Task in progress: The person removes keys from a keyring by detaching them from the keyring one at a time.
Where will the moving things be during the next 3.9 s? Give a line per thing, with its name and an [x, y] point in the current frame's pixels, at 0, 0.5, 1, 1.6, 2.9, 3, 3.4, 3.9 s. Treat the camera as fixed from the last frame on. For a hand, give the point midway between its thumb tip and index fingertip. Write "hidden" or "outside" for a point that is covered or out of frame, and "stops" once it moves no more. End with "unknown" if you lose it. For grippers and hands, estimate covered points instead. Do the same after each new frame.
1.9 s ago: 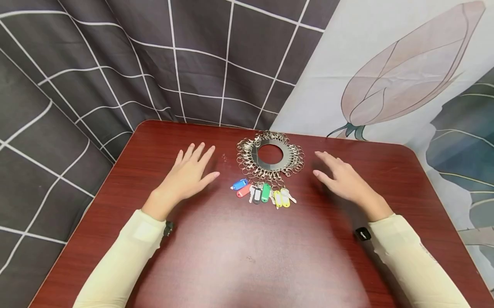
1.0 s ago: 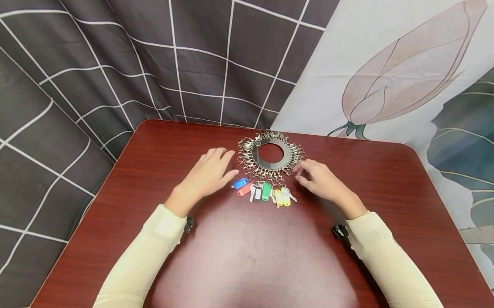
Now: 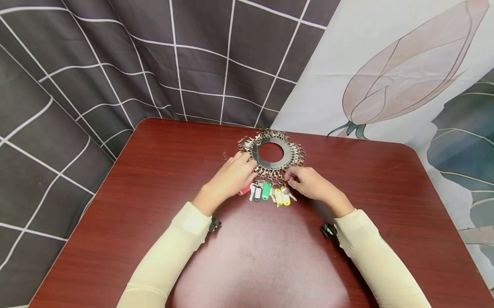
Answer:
key with yellow tag: [286, 195] [286, 195] [286, 194] [285, 193] [281, 180] stops
left hand: [258, 172] [269, 178] [277, 182] [282, 186] [279, 172] stops
right hand: [291, 181] [288, 182] [288, 184] [287, 181] [287, 172] stops

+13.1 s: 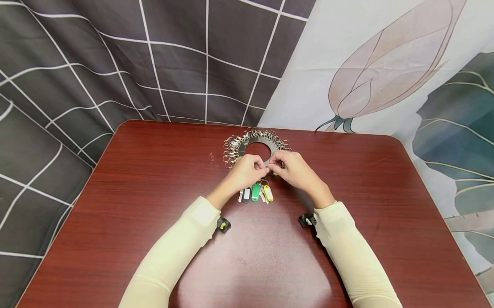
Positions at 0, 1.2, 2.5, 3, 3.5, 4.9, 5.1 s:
key with yellow tag: hidden hidden [283, 163] [285, 156] [308, 149] hidden hidden
left hand: [270, 171] [269, 171] [274, 181] [275, 182] [259, 180] [222, 174] [222, 177]
right hand: [273, 166] [273, 166] [285, 156] [294, 150] [318, 142] [336, 137] [330, 138]

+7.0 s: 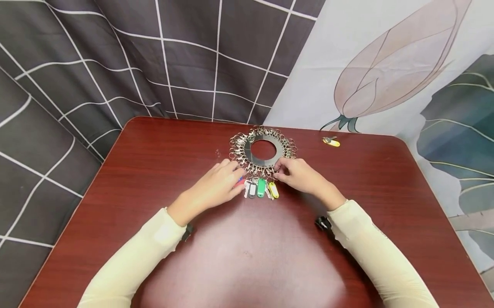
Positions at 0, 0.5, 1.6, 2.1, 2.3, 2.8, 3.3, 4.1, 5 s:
key with yellow tag: [272, 190] [272, 190] [278, 192] [277, 190] [277, 189] [273, 185] [273, 178] stops
left hand: [246, 181] [255, 182] [269, 175] [270, 181] [271, 181] [272, 173] [274, 170] [274, 171] [274, 165]

